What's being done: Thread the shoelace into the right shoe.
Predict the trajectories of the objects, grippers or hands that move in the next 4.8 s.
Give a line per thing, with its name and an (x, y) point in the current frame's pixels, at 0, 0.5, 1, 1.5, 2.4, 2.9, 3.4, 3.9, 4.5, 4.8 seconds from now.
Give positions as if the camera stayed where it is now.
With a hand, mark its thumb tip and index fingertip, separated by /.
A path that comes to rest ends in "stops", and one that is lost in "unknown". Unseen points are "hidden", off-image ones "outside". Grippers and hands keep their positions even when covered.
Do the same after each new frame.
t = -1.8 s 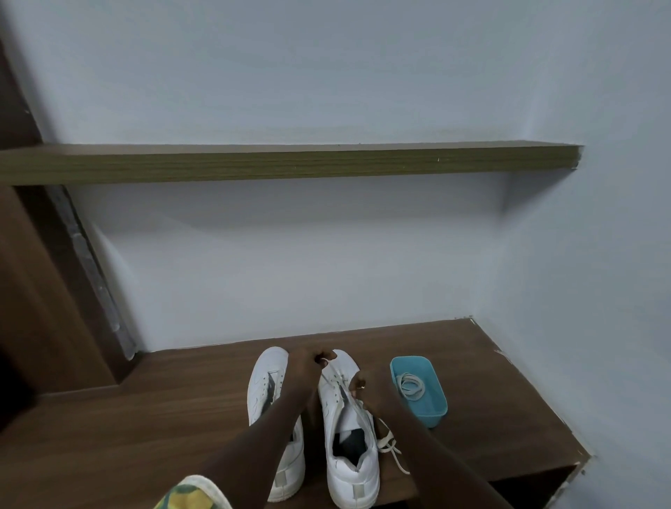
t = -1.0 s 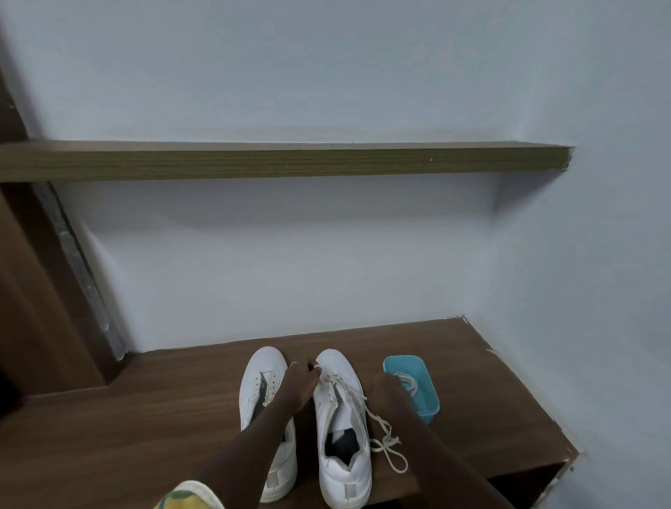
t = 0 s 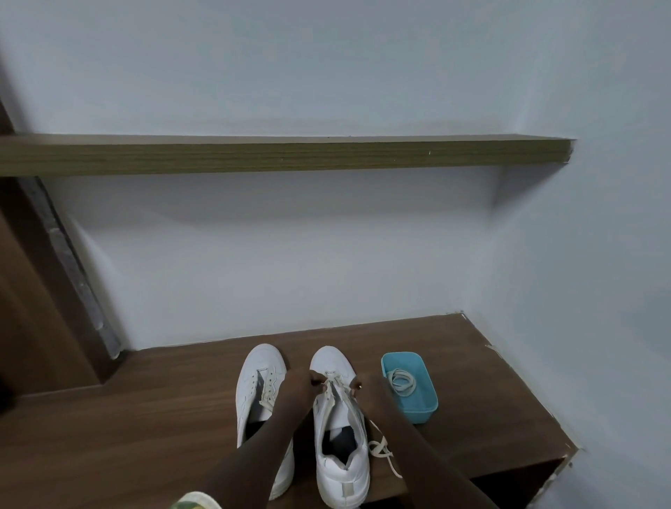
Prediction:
off-white shoelace: (354, 399) (352, 393) (354, 398) (345, 393) (348, 390) (338, 387) (342, 390) (348, 394) stops
left hand: (322, 384)/(325, 376) (320, 378)/(317, 381) (310, 381)/(319, 375) (322, 383)/(330, 377) (327, 379)/(331, 381) (306, 373)/(316, 370) (319, 371)/(325, 373) (337, 371)/(343, 373) (341, 371)/(342, 374) (348, 365)/(351, 372)
right hand: (358, 393)/(354, 392) (362, 390)/(345, 383) (375, 383)/(373, 389) (352, 390)/(347, 391) (355, 385)/(357, 390) (356, 394)/(358, 396) (360, 400)/(360, 404) (361, 392)/(361, 391) (368, 386)/(368, 395) (356, 361)/(344, 370)

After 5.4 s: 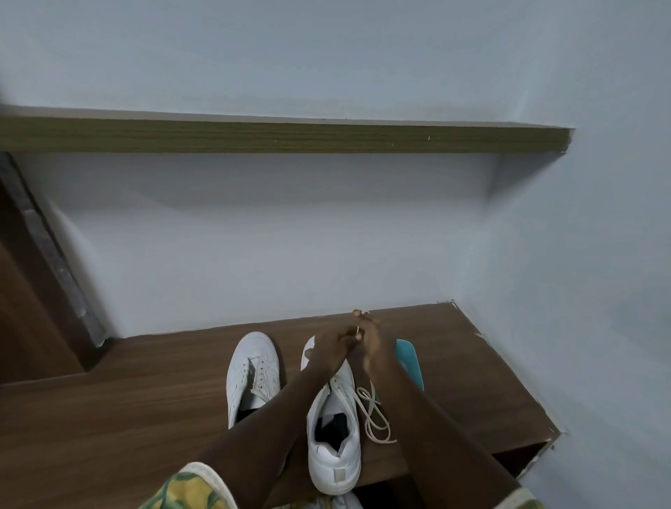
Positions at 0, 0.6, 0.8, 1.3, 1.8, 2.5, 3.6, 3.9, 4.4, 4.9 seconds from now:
off-white shoelace: (370, 406) (361, 389) (363, 387) (365, 381) (362, 383) (362, 403) (367, 402) (372, 402) (322, 373) (300, 383)
left hand: (363, 334)/(365, 333) (360, 346)/(360, 345) (356, 315)/(357, 322) (361, 368)/(353, 365) (357, 387)/(352, 378) (327, 384)/(317, 393) (316, 374)/(314, 394) (311, 381)/(315, 387) (291, 374)/(298, 378) (249, 347)/(250, 349)
right hand: (353, 314)/(351, 316) (356, 282)/(359, 280) (347, 297)/(347, 294) (363, 269)/(362, 267) (373, 233)/(368, 233) (344, 335)/(334, 339) (327, 367)/(324, 370) (332, 369)/(321, 373) (335, 369)/(338, 373) (321, 391)/(335, 385)

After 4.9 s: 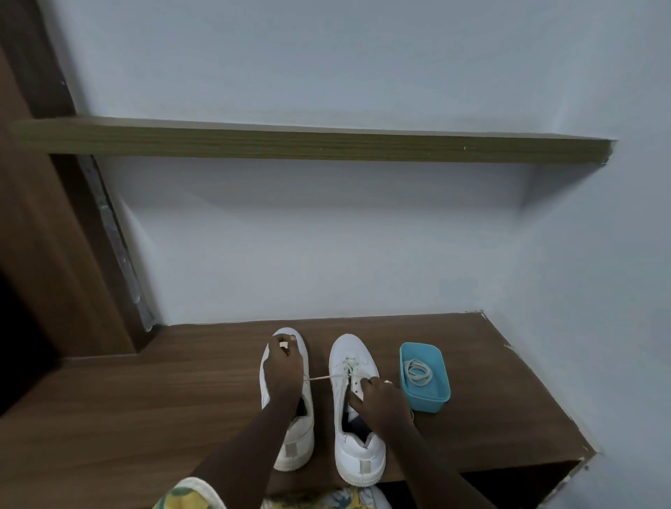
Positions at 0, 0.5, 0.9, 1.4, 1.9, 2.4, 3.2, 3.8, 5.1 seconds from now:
off-white shoelace: (330, 377) (347, 369) (325, 370) (337, 370) (321, 374) (277, 368) (260, 371) stops
left hand: (285, 338)/(284, 341) (337, 366)/(335, 364) (305, 361)/(308, 365) (328, 357)/(328, 357) (298, 369)/(303, 368) (339, 371)/(342, 367) (308, 374)/(309, 375) (329, 376)/(331, 378) (311, 367)/(314, 371)
right hand: (349, 386)/(362, 383) (349, 388)/(366, 393) (349, 389)/(366, 396) (349, 389)/(363, 396) (350, 390)/(366, 394) (349, 393)/(366, 396) (362, 392)/(366, 383) (369, 395)/(368, 385) (360, 390)/(367, 385)

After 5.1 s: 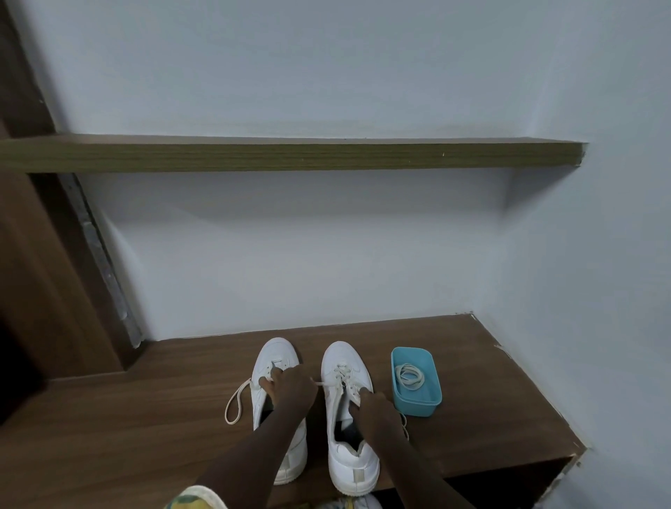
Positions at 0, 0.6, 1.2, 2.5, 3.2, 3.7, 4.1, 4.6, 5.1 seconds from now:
off-white shoelace: (252, 382) (272, 381) (304, 385) (375, 356) (372, 363) (373, 364) (382, 368) (376, 362) (381, 373)
left hand: (302, 376)/(306, 380) (327, 369)/(338, 364) (346, 369)/(354, 369) (339, 376)/(350, 391) (373, 334)/(376, 341) (370, 389)/(363, 389) (378, 328)/(382, 334) (378, 379)/(368, 379) (368, 394)/(348, 351)
right hand: (352, 398)/(359, 392) (353, 391)/(364, 379) (364, 379)/(363, 379) unknown

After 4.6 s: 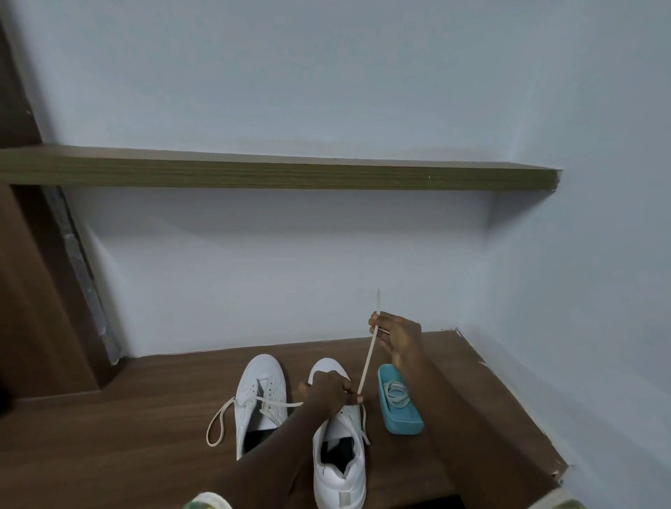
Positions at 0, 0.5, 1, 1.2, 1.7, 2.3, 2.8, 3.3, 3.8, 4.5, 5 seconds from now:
off-white shoelace: (363, 380) (368, 391) (368, 418) (354, 431) (320, 406) (313, 407) (316, 405) (297, 410) (291, 408) (288, 404) (231, 414)
left hand: (365, 397)/(355, 397) (355, 413)/(336, 368) (327, 398)/(318, 412) (321, 400)/(314, 422) (310, 411)/(308, 423) (305, 410)/(318, 417) (300, 400)/(307, 408) (271, 371)/(280, 381) (271, 386)/(267, 387) (261, 393)/(261, 400) (311, 403)/(314, 397)
right hand: (371, 322)/(370, 318) (387, 283)/(385, 282) (354, 341)/(346, 337) (338, 385)/(331, 386) (332, 397)/(330, 400) (327, 397)/(323, 392) (332, 412)/(338, 391) (335, 412)/(335, 407) (336, 420)/(336, 422) (335, 423)/(334, 423) (337, 419)/(340, 418)

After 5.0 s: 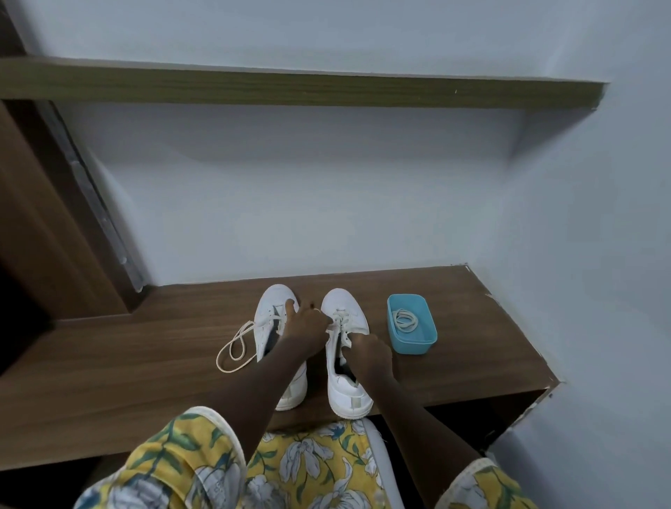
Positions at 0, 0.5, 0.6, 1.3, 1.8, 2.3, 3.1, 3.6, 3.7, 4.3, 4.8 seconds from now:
off-white shoelace: (252, 334) (293, 326) (294, 327) (248, 334) (250, 339) (253, 335) (300, 353) (312, 332) (305, 332) stops
left hand: (324, 326)/(327, 321) (272, 315)/(279, 311) (273, 317)/(280, 314) (326, 332)/(323, 342) (318, 332)/(323, 331) (306, 322)/(312, 317) (317, 265)/(320, 274) (307, 254)/(309, 253) (314, 258)/(313, 263) (307, 250)/(308, 252) (322, 266)/(323, 278)
right hand: (349, 339)/(351, 339) (348, 341)/(349, 339) (347, 341)/(349, 339) (349, 334)/(349, 335) (342, 334)/(348, 338) (350, 321)/(350, 321) (314, 279)/(310, 285) (304, 319)/(310, 318) (299, 291)/(302, 296) (305, 329)/(309, 328) (308, 285)/(305, 285)

